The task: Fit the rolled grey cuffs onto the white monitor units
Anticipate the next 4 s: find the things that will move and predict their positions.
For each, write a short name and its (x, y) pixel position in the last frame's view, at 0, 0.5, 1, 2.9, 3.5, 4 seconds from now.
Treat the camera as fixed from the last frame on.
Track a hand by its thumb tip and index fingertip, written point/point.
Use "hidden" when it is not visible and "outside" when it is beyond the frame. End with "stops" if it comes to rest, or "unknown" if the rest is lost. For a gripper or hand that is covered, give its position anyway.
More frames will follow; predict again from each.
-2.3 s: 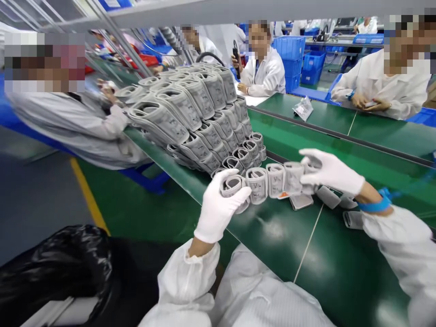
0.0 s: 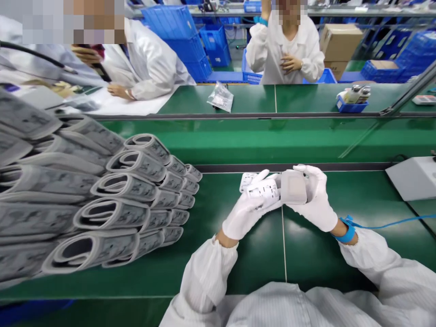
white monitor unit: (264, 193) (282, 180) (285, 170) (277, 163) (280, 157) (279, 154)
rolled grey cuff: (294, 186) (316, 166) (322, 138) (289, 167) (295, 163) (283, 174)
left hand: (267, 198)/(266, 171) (281, 165)/(288, 162) (294, 161)/(300, 146) (281, 147)/(283, 151) (283, 169)/(280, 140) (289, 164)/(284, 147)
right hand: (283, 203)/(303, 169) (305, 187)/(326, 142) (352, 141)/(320, 126) (280, 175)/(279, 143) (293, 172)/(293, 137) (291, 160)/(283, 153)

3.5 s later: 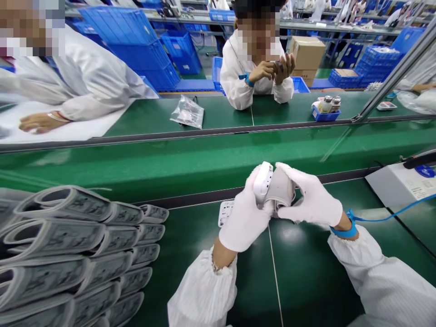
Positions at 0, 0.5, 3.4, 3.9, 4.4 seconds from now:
white monitor unit: (263, 182) (261, 181) (142, 178) stops
rolled grey cuff: (280, 189) (268, 204) (143, 186) stops
white monitor unit: (225, 213) hidden hidden hidden (236, 223)
rolled grey cuff: hidden (295, 214) (295, 214) (286, 219) (277, 224)
left hand: (268, 199)/(261, 165) (273, 198)/(266, 176) unknown
right hand: (279, 206)/(275, 163) (275, 191)/(266, 182) unknown

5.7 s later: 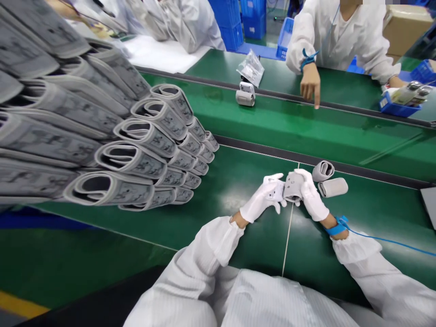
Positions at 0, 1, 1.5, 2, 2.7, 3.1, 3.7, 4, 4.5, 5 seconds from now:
rolled grey cuff: (294, 186) (290, 196) (291, 198) (297, 196) (293, 203) (294, 204) (296, 201) (297, 200) (294, 206) (292, 205)
left hand: (277, 180)/(281, 174) (276, 180)/(282, 177) (279, 183)/(280, 177) (289, 199)/(287, 179) (286, 204)/(282, 181) (289, 204)/(283, 183) (274, 184)/(282, 184) (276, 186)/(283, 180) (271, 184)/(281, 180) (289, 205)/(280, 175)
right hand: (300, 184)/(296, 170) (282, 203)/(285, 178) (280, 204)/(285, 178) (283, 207)/(291, 173) (278, 204)/(286, 181) (276, 211)/(286, 182) (280, 209)/(290, 178) (284, 205)/(289, 179) (280, 209)/(284, 181) (281, 209)/(284, 181)

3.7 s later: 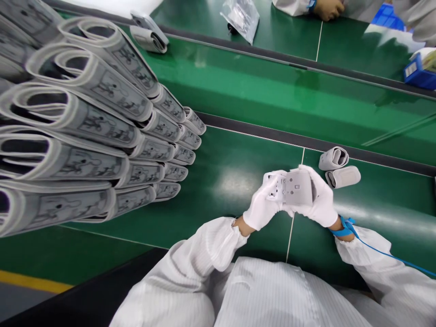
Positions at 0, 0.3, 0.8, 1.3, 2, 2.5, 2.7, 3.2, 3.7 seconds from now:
white monitor unit: (276, 189) (280, 187) (278, 192) (279, 193) (271, 191) (267, 180) (268, 179) (266, 177) (269, 174)
rolled grey cuff: (298, 189) (299, 188) (296, 194) (293, 193) (285, 195) (279, 188) (280, 188) (265, 196) (266, 193)
left hand: (277, 177)/(286, 176) (280, 180)/(287, 170) (274, 178)/(285, 170) (295, 200)/(283, 165) (294, 207)/(282, 161) (279, 197)/(284, 161) (279, 197)/(282, 163) (288, 187)/(286, 176) (283, 177)/(289, 173)
right hand: (284, 205)/(296, 169) (288, 199)/(294, 170) (283, 203)/(289, 172) (284, 203)/(288, 172) (280, 203)/(288, 171) (284, 200)/(287, 173) (283, 204)/(285, 170) (287, 192)/(287, 178) (289, 190)/(285, 186)

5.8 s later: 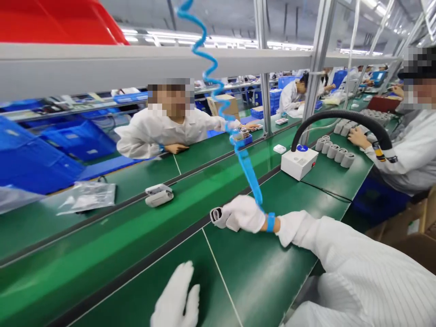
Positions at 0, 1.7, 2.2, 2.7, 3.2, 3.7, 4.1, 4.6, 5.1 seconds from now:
rolled grey cuff: (233, 223) (234, 221) (234, 221) (234, 221) (231, 224) (232, 239) (231, 243) (231, 242) (226, 234)
rolled grey cuff: (218, 216) (218, 216) (218, 216) (218, 216) (217, 219) (193, 247) stops
white monitor unit: (279, 149) hidden hidden (177, 278) (124, 282) (150, 296) (192, 283) stops

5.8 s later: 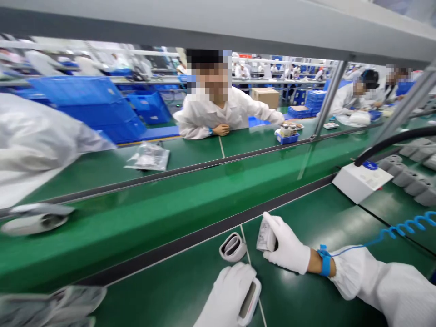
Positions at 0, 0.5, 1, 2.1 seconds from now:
rolled grey cuff: (267, 235) (266, 237) (294, 215) (306, 209)
white monitor unit: (249, 301) (266, 257) (279, 222) (284, 224)
left hand: (244, 294)/(255, 278) (310, 220)/(301, 204) (286, 218)/(286, 212) (285, 211)/(286, 203)
right hand: (267, 254)/(263, 212) (256, 254)/(260, 210) (290, 220)/(291, 197) (307, 215)/(301, 195)

